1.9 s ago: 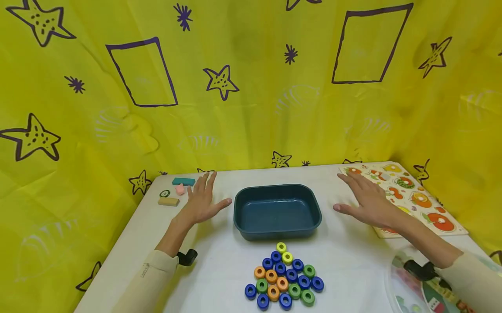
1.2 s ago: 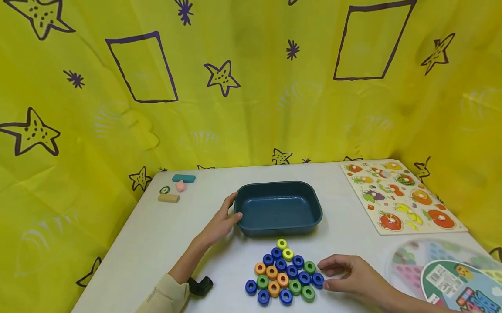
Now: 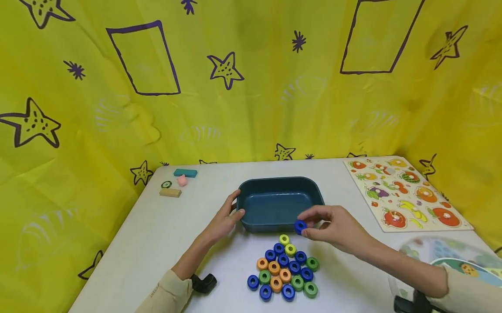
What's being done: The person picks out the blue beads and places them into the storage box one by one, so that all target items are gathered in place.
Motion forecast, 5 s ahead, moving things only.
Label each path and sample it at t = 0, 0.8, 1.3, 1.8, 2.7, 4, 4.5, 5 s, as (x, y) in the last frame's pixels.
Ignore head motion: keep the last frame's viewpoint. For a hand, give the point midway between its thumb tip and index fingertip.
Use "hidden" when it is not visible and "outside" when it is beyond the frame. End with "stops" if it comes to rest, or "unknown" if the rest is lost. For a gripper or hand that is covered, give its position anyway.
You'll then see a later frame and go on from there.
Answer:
blue ring bead: (300, 227) (258, 209) (256, 217) stops
blue ring bead: (307, 274) (307, 274) (307, 274) (307, 274) (307, 274) (301, 232) (272, 211) (267, 216)
right hand: (304, 229) (261, 209) (260, 217) (276, 217) (313, 274) (304, 234) (275, 212) (271, 217)

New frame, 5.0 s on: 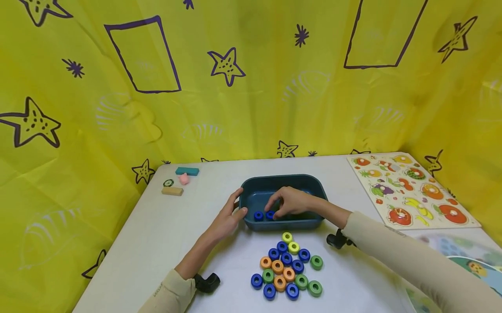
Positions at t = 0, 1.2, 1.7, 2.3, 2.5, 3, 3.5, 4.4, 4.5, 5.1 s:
blue ring bead: (304, 255) (304, 255) (304, 254) (305, 236) (299, 215) (284, 207) (281, 214) stops
right hand: (274, 215) (310, 251) (307, 258) (308, 238) (304, 217) (288, 209) (284, 214) (301, 237) (304, 248) (302, 268)

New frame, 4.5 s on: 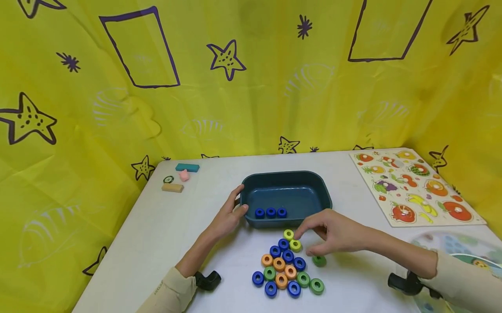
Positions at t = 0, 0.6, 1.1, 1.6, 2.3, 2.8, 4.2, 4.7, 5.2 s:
blue ring bead: (299, 263) (299, 263) (301, 261) (294, 211) (278, 201) (277, 205) stops
right hand: (305, 246) (304, 266) (305, 263) (300, 213) (282, 201) (282, 204) (299, 292) (297, 297) (297, 299)

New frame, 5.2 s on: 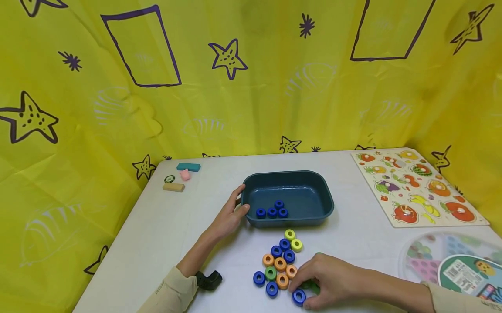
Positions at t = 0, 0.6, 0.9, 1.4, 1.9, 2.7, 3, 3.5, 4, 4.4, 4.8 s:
blue ring bead: (299, 296) (292, 212) (293, 199) (291, 206) stops
blue ring bead: (271, 289) (271, 289) (271, 289) (271, 289) (271, 289) (271, 289) (271, 289) (274, 292) (272, 288) (269, 220) (285, 193)
right hand: (299, 300) (296, 214) (295, 201) (294, 207) (293, 208) (276, 278) (276, 292) (276, 296) (273, 291) (272, 223) (287, 194)

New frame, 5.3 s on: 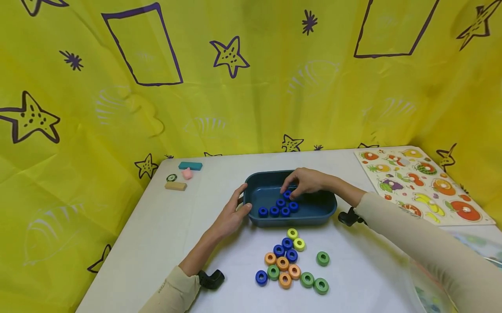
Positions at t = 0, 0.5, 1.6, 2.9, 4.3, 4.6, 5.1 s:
blue ring bead: (261, 277) (261, 277) (261, 277) (270, 194) (269, 202) stops
right hand: (290, 196) (287, 193) (263, 280) (274, 195) (285, 217) (295, 249) (296, 258)

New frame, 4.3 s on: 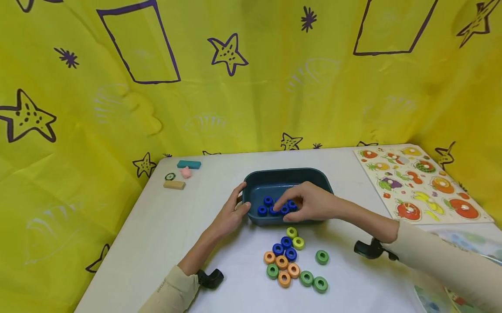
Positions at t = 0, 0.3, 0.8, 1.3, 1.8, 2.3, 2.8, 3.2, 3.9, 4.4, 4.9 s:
blue ring bead: (291, 254) (291, 254) (291, 254) (292, 257) (297, 227) (298, 194) (299, 199) stops
right hand: (284, 217) (294, 248) (296, 257) (294, 260) (302, 229) (302, 196) (303, 199) stops

